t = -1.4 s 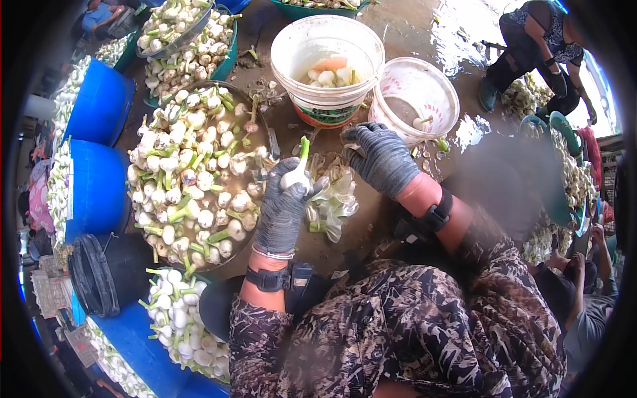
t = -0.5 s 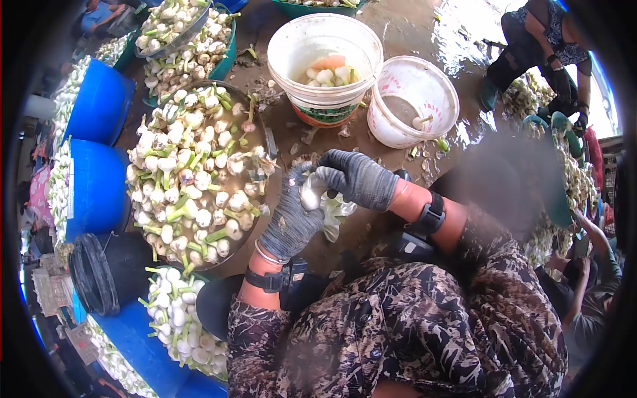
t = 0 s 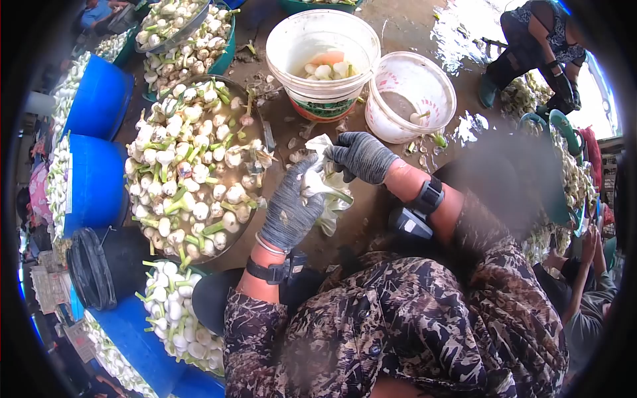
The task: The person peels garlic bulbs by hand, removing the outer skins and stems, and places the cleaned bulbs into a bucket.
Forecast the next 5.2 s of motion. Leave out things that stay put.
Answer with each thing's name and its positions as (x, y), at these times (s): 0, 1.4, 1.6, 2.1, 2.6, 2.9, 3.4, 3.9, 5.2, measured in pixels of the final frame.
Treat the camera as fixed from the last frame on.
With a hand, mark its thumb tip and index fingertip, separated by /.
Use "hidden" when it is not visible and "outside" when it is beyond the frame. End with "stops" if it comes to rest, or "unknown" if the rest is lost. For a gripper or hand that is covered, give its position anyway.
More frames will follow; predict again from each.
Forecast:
garlic bulb with stem: (256, 149) (235, 160) (212, 147) (264, 153) (271, 147) (278, 150) (283, 156) (299, 165) hidden
left hand: (321, 190)/(316, 165) (173, 186)/(183, 179) (207, 175)/(217, 172) (256, 154)/(270, 132) (282, 147)/(273, 135) (287, 150)/(279, 138) (280, 160)/(291, 138) (317, 182)/(306, 142) (185, 171)/(187, 161)
right hand: (325, 154)/(333, 164) (245, 146)/(247, 142) (245, 125)/(243, 126) (299, 120)/(293, 121) (298, 139)/(301, 136) (298, 142)/(304, 137) (310, 152)/(306, 139) (317, 158)/(318, 152) (296, 139)/(316, 138)

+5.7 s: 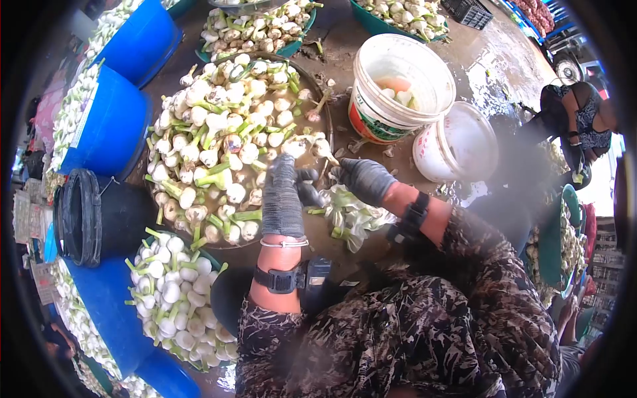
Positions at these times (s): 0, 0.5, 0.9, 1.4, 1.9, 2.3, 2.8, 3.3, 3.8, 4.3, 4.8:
small garlic bulb with stem: (321, 148) (383, 163) (385, 170) (388, 187) (382, 186) (396, 188) hidden hidden hidden hidden hidden
garlic bulb with stem: (319, 139) (319, 139) (319, 139) (319, 139) (319, 139) (319, 139) (319, 139) (345, 151) (373, 159) (366, 166) (361, 176)
left hand: (284, 156)/(304, 165) (386, 168)/(379, 153) (396, 178)/(391, 154) (400, 193)/(396, 161) (385, 181)/(385, 165) (384, 178)/(386, 173) (337, 170)/(339, 157) (327, 160)/(347, 157) (387, 164)/(380, 155) (371, 171)/(372, 155) (381, 178)/(380, 162)
right hand: (335, 173)/(338, 173) (410, 172)/(410, 165) (418, 153)/(423, 154) (402, 182)/(404, 175) (391, 207)/(386, 204) (407, 178)/(408, 169) (324, 139)/(320, 125) (352, 129)/(347, 138) (407, 165)/(411, 163) (418, 151)/(423, 148) (424, 153)/(424, 153)

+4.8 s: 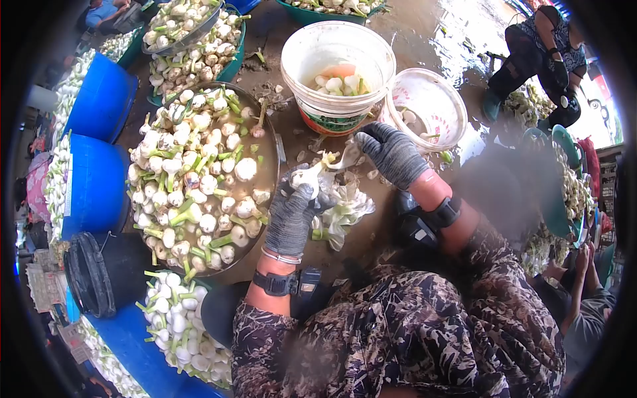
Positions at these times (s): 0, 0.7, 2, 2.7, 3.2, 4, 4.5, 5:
garlic bulb with stem: (305, 182) (332, 203) (325, 192) (331, 193) hidden hidden hidden hidden
large garlic bulb with stem: hidden hidden hidden hidden hidden (276, 167) (307, 173) (315, 175)
left hand: (307, 185)/(309, 166) (336, 212)/(329, 174) (334, 212)/(318, 164) (340, 210)/(330, 178) (308, 190)/(296, 169) (254, 191)/(280, 184) (317, 177)/(303, 162) (316, 182)/(309, 160)
right hand: (356, 142)/(359, 141) (335, 181)/(340, 178) (340, 201)/(339, 181) (357, 175)/(368, 171) (384, 114)/(372, 121) (292, 181)/(288, 168) (333, 170)/(336, 164) (348, 147)/(355, 147)

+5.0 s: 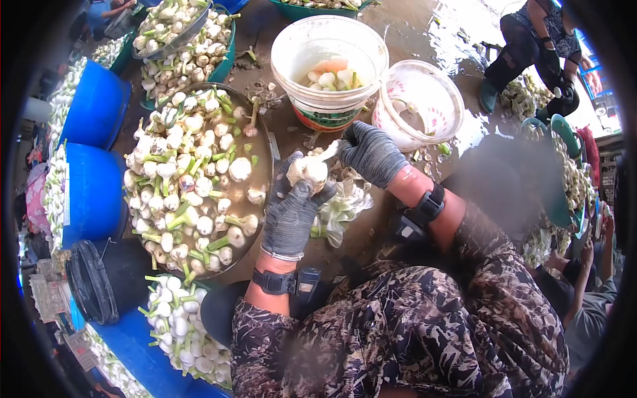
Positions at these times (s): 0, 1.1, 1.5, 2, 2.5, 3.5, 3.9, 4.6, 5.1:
large garlic bulb with stem: (308, 173) (319, 199) (321, 202) (335, 211) (315, 181) (276, 176) (331, 179) hidden hidden
garlic bulb with long stem: (256, 196) (256, 196) (256, 196) (256, 196) (256, 196) (256, 196) (256, 196) (256, 196) (276, 183)
left hand: (308, 181)/(301, 158) (338, 214)/(336, 176) (339, 214)/(309, 160) (350, 226)/(325, 170) (325, 197)/(319, 179) (273, 192)/(281, 164) (322, 189)/(304, 165) (259, 197)/(257, 180) (238, 185)/(225, 177)
right hand: (341, 143)/(348, 142) (325, 191)/(329, 183) (326, 175)/(327, 172) (329, 182)/(336, 174) (331, 184)/(335, 181) (347, 200)/(349, 185) (333, 143)/(321, 169) (252, 172)/(258, 157) (245, 188)/(235, 162)

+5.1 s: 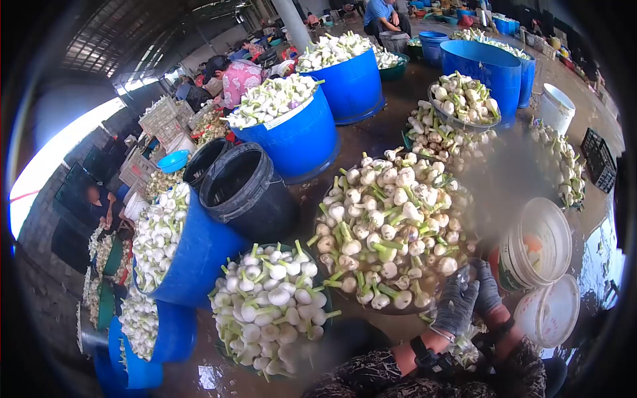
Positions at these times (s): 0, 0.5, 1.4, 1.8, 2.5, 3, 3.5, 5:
garlic bulb with long stem: (465, 294) (490, 301) (484, 306) (482, 302) (482, 303) (479, 304) (494, 313) (521, 313)
left hand: (473, 283)/(467, 269) (497, 309)/(498, 301) (496, 312)/(498, 297) (495, 310)/(493, 294) (497, 311)/(495, 296) (494, 310)/(499, 302) (501, 326)/(505, 316) (502, 321)/(504, 311)
right hand: (458, 283)/(469, 263) (503, 325)/(520, 295) (519, 303)/(520, 303) (514, 311)/(516, 311) (514, 316)/(518, 311) (528, 305)/(530, 304) (509, 321)/(512, 319) (541, 306)/(542, 305)

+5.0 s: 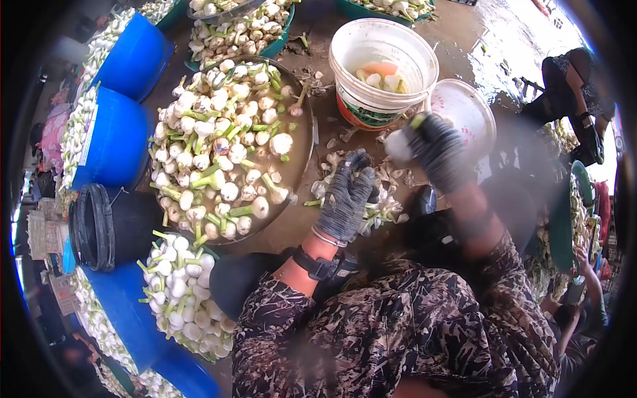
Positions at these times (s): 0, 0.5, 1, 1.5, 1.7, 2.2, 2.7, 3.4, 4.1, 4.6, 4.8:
large round garlic bulb: (282, 144) (282, 144) (270, 140) (328, 151) (344, 154) (351, 156) (354, 153) (332, 164) (354, 177) (353, 171) (350, 168)
left hand: (365, 171)/(363, 157) (322, 166)/(328, 152) (293, 165)/(288, 151) (329, 160)/(318, 140) (348, 162)/(336, 141) (360, 160)/(349, 147) (336, 163)/(346, 142) (331, 159)/(339, 137) (363, 199)/(358, 152) (360, 192)/(352, 151) (363, 182)/(360, 154)
right hand: (412, 127)/(416, 125) (295, 165)/(293, 149) (264, 157)/(277, 130) (340, 168)/(341, 133) (369, 150)/(370, 141) (372, 150)/(375, 146) (393, 130)/(394, 134) (365, 163)/(360, 148) (368, 170)/(364, 168) (362, 168)/(361, 163) (371, 162)/(374, 161)

